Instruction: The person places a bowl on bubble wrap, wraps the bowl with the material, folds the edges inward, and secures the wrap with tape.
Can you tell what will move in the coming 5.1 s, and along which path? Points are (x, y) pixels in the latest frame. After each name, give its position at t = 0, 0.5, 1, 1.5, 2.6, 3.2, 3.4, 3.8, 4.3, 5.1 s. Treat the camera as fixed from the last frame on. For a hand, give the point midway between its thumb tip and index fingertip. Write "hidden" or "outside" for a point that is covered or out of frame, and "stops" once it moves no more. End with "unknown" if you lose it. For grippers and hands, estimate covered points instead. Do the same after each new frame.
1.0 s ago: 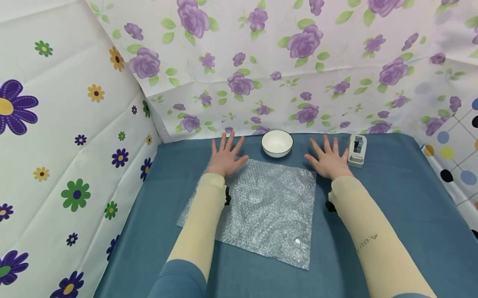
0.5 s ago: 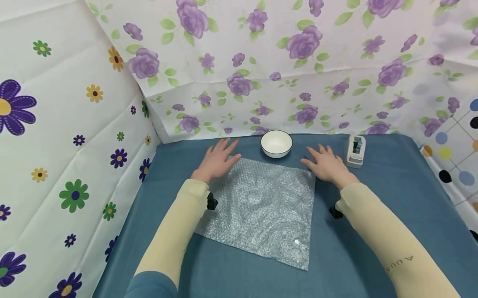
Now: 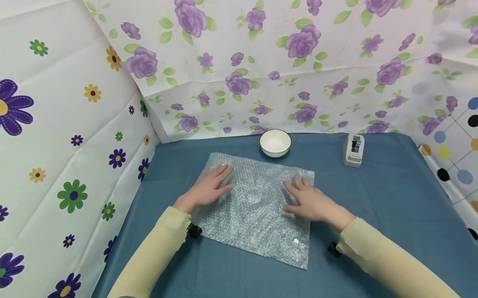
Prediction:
clear bubble wrap sheet: (254, 206) (254, 206) (254, 206) (256, 207) (284, 203) stops
left hand: (230, 176) (225, 193) (225, 196) (225, 197) (255, 200) unknown
right hand: (279, 192) (271, 219) (271, 221) (275, 220) (306, 216) (306, 214) (307, 214) (308, 214) (311, 211) (309, 207)

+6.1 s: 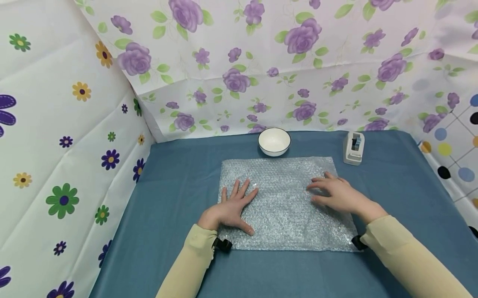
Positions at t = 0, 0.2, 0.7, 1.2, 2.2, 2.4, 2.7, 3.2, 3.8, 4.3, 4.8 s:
right hand: (304, 192) (301, 184) (290, 164) (285, 148) (283, 145) (282, 145) (282, 146) (281, 146) (282, 148) stops

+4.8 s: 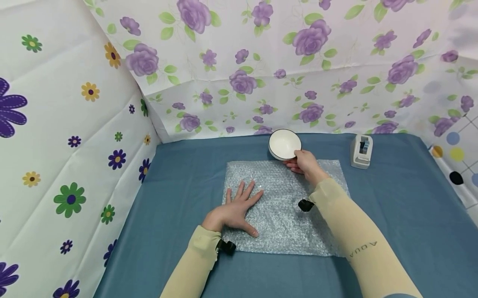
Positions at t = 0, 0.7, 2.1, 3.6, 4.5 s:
white bowl with dark rim: (285, 145) (288, 148) (290, 192) stops
right hand: (291, 151) (294, 153) (300, 189) (297, 190) (304, 189)

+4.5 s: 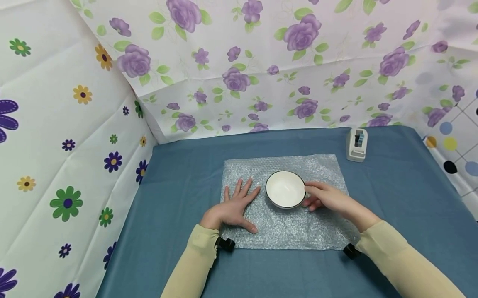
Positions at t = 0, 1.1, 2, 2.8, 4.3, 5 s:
left hand: (256, 206) (255, 195) (255, 201) stops
right hand: (301, 185) (346, 200) (345, 212) (325, 191) (290, 179) (289, 177)

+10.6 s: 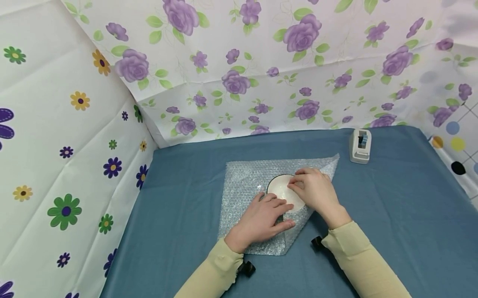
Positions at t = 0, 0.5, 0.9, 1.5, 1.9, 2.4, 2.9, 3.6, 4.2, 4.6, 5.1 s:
right hand: (285, 184) (311, 156) (333, 154) (337, 159) (336, 158) (336, 153) (329, 151) (309, 166) (298, 179) (292, 181) (291, 181)

